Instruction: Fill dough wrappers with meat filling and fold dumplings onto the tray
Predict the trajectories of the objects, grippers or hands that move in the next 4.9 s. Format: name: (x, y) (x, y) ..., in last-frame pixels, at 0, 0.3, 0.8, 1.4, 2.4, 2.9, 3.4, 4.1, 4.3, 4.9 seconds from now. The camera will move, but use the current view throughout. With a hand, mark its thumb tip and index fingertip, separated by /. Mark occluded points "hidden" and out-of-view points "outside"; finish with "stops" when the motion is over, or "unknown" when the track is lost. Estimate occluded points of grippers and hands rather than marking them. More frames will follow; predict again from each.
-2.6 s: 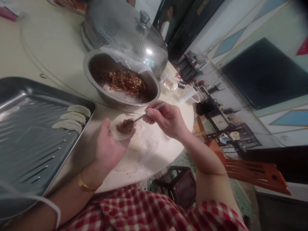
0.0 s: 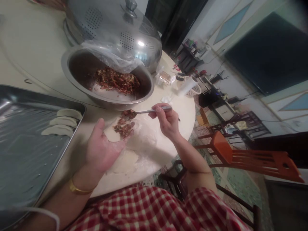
metal spoon: (146, 112) (144, 113) (141, 112) (145, 107) (150, 94) (152, 78) (160, 130) (155, 127) (158, 131) (158, 126)
left hand: (104, 120)/(121, 114) (109, 122)/(124, 116) (116, 126)/(126, 119) (109, 122)/(122, 116) (111, 123)/(127, 120) (107, 122)/(122, 118) (107, 122)/(124, 119) (111, 121)/(131, 124) (110, 121)/(132, 124) (111, 121)/(132, 120)
right hand: (157, 106)/(152, 111) (155, 104)/(150, 110) (149, 97)/(146, 106) (160, 91)/(154, 102) (167, 83)/(159, 92) (162, 82)/(155, 81) (182, 134)/(175, 133) (172, 130)/(163, 130) (177, 134)/(170, 135) (180, 126)/(171, 127)

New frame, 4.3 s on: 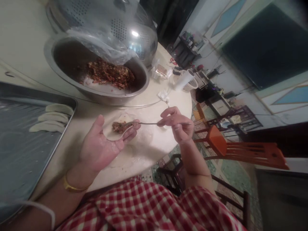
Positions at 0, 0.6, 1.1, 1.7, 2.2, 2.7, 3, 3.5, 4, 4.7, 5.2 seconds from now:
metal spoon: (153, 124) (152, 119) (161, 123) (153, 121) (150, 117) (152, 116) (146, 117) (147, 122) (139, 125) (133, 66) (129, 71)
left hand: (103, 116)/(128, 119) (104, 116)/(127, 114) (104, 115)/(123, 113) (107, 117)/(127, 114) (106, 115)/(127, 114) (105, 115)/(127, 114) (104, 115)/(128, 114) (101, 116)/(124, 113) (102, 116)/(123, 112) (101, 115)/(120, 111) (101, 117)/(122, 113)
right hand: (172, 126)/(165, 128) (175, 119)/(166, 120) (171, 130)/(169, 130) (159, 127)/(159, 128) (166, 118)/(159, 117) (165, 118)/(157, 116) (160, 118)/(152, 118) (162, 124)/(154, 124) (155, 128)/(145, 126) (138, 56)/(135, 60) (130, 58)/(133, 60)

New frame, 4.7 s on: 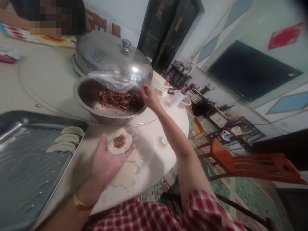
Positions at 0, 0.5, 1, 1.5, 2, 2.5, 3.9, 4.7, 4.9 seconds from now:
round dough wrapper with meat filling: (119, 141) (119, 143) (129, 149) (133, 159) (136, 164) (134, 160) (130, 148) (129, 141) (130, 143)
left hand: (108, 134)/(124, 129) (109, 135)/(126, 131) (115, 139)/(136, 137) (121, 148)/(140, 143) (122, 152)/(138, 152) (120, 148)/(140, 141) (121, 137)/(135, 134) (118, 131)/(133, 129) (117, 133)/(133, 129)
right hand: (138, 86)/(136, 89) (132, 87)/(135, 88) (149, 164)/(145, 162) (150, 170)/(139, 174) (147, 171)/(140, 161) (148, 189)/(141, 176) (180, 120)/(177, 116) (168, 115)/(167, 113) (153, 142)/(149, 144)

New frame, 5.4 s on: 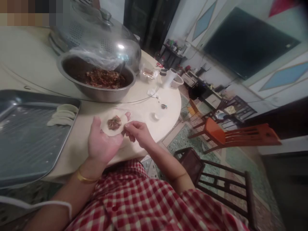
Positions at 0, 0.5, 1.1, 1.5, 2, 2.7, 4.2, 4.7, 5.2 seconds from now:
round dough wrapper with meat filling: (115, 124) (125, 118) (125, 117) (127, 119) (128, 119) (124, 116) (130, 119) (125, 118) (124, 116)
left hand: (96, 116)/(118, 109) (112, 111)/(126, 108) (109, 105)/(120, 107) (110, 107)/(124, 108) (109, 107)/(127, 106) (103, 105)/(124, 106) (112, 109)/(129, 106) (109, 110)/(126, 108) (104, 108)/(125, 107)
right hand: (122, 123)/(127, 132) (134, 116)/(136, 123) (166, 107)/(164, 107) (161, 109)/(159, 111) (134, 118)/(130, 110) (160, 107)/(158, 110) (132, 113)/(129, 111) (116, 135)/(115, 121) (116, 143)/(116, 123)

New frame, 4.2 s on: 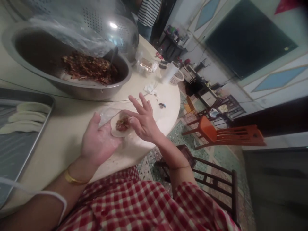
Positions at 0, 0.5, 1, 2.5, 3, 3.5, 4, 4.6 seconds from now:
round dough wrapper with meat filling: (122, 124) (116, 123) (115, 121) (117, 120) stops
left hand: (98, 112)/(122, 108) (95, 113)/(118, 112) (87, 111)/(116, 110) (85, 108)/(118, 106) (87, 107)/(116, 105) (84, 109)/(115, 106) (92, 113)/(120, 112) (87, 109)/(118, 107)
right hand: (126, 118)/(122, 114) (103, 147)/(104, 127) (104, 155)/(105, 129) (156, 112)/(154, 111) (135, 129)/(134, 116) (115, 153)/(115, 135) (103, 150)/(106, 131) (141, 129)/(131, 128)

